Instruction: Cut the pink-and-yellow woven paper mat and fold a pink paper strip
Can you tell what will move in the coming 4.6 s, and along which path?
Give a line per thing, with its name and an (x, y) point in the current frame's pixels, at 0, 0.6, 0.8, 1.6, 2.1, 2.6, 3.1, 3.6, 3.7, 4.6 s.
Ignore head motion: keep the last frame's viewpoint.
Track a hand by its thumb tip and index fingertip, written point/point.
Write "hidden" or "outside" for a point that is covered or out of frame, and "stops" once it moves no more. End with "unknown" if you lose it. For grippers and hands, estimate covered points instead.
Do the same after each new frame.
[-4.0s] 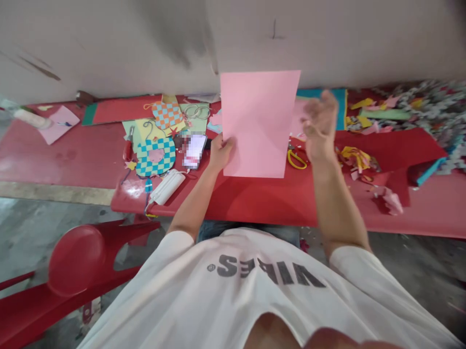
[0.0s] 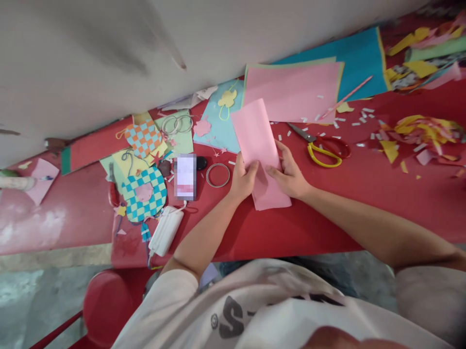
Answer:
pink paper sheet: (261, 155) (261, 157) (266, 160) (273, 164) (274, 174) (274, 183) (274, 188) stops
right hand: (266, 169)/(273, 138) (266, 173)/(276, 139) (269, 163)/(273, 147) (275, 154)/(275, 150) (276, 152)/(276, 151) (279, 150)/(277, 149) (280, 150)/(279, 147) (278, 151)/(279, 149) (278, 150)/(278, 150) (277, 152)/(276, 155)

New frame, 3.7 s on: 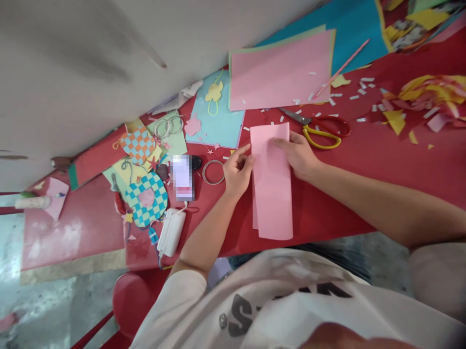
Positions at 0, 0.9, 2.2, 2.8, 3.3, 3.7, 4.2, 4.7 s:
pink paper sheet: (272, 181) (270, 182) (271, 186) (270, 188) (270, 197) (273, 204) (278, 209) (275, 210)
right hand: (269, 138)/(270, 138) (267, 141)/(268, 144) (267, 142)/(269, 144) (267, 141)/(270, 143) (267, 144)/(271, 148) (263, 150)/(268, 152) (267, 144)/(272, 150) (269, 142)/(275, 152)

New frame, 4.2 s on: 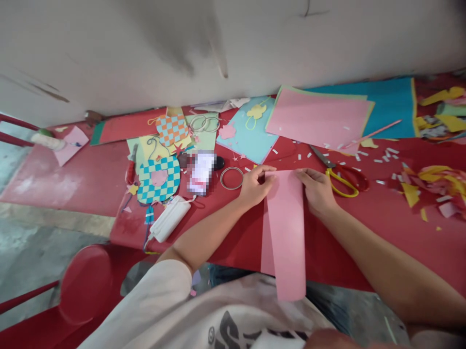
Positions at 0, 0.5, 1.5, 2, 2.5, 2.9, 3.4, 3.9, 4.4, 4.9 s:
pink paper sheet: (285, 233) (282, 232) (275, 217) (278, 210) (275, 203) (277, 198) (280, 187) (285, 176) (285, 167) (283, 157)
left hand: (276, 176)/(275, 171) (274, 174)/(273, 169) (273, 174)/(270, 181) (274, 174)/(274, 177) (273, 172)/(271, 177) (273, 173)/(272, 175) stops
right hand: (294, 170)/(296, 177) (297, 168)/(297, 180) (294, 172)/(301, 187) (297, 170)/(303, 187) stops

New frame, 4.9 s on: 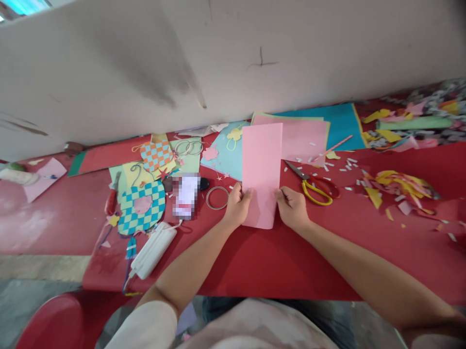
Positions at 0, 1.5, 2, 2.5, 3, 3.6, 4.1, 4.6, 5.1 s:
pink paper sheet: (261, 174) (249, 171) (248, 172) (257, 191) (255, 196) (259, 205) (270, 221) (272, 223) (270, 228)
left hand: (252, 188)/(251, 191) (242, 181)/(237, 175) (244, 182)/(236, 172) (254, 193)/(255, 181) (253, 192)/(259, 183) (269, 202)/(265, 188) (285, 225)/(279, 230) (285, 220)/(286, 224) (281, 212)/(282, 221)
right hand: (276, 189)/(284, 204) (265, 192)/(272, 204) (265, 194)/(273, 206) (267, 195)/(270, 200) (265, 201)/(267, 186) (265, 219)/(261, 197) (277, 190)/(272, 193) (272, 189)/(279, 198) (272, 192)/(273, 205)

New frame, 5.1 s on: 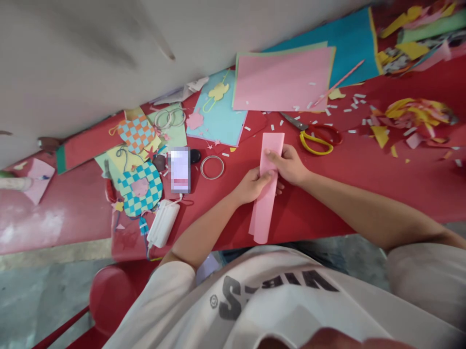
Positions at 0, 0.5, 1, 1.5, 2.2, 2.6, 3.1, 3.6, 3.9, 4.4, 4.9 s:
pink paper sheet: (267, 187) (263, 191) (265, 198) (264, 200) (265, 202) (264, 203) (265, 203) (264, 208) (260, 210) (256, 213) (261, 193)
left hand: (276, 170)/(279, 179) (259, 159)/(260, 167) (255, 158)/(252, 171) (255, 159)/(253, 171) (259, 161)/(255, 173) (257, 160)/(251, 174) (258, 160)/(252, 174) (255, 158)/(247, 172) (250, 156)/(242, 170) (245, 155)/(239, 168) (256, 159)/(248, 172)
right hand: (265, 150)/(268, 165) (261, 159)/(263, 168) (263, 154)/(266, 165) (258, 159)/(261, 166) (261, 153)/(267, 163) (260, 154)/(265, 164) (260, 154)/(266, 164) (261, 155)/(269, 165) (260, 154)/(271, 165) (256, 158)/(270, 168) (266, 148)/(278, 161)

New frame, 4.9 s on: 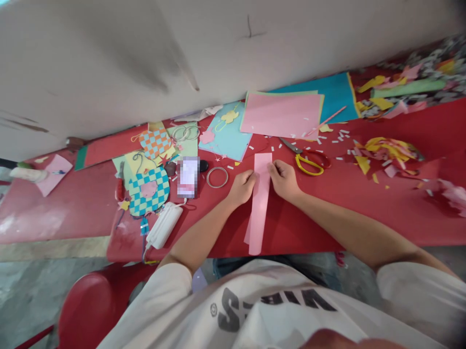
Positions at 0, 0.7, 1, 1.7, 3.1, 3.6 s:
pink paper sheet: (259, 203) (261, 194) (260, 189) (262, 176) (265, 156) (264, 148)

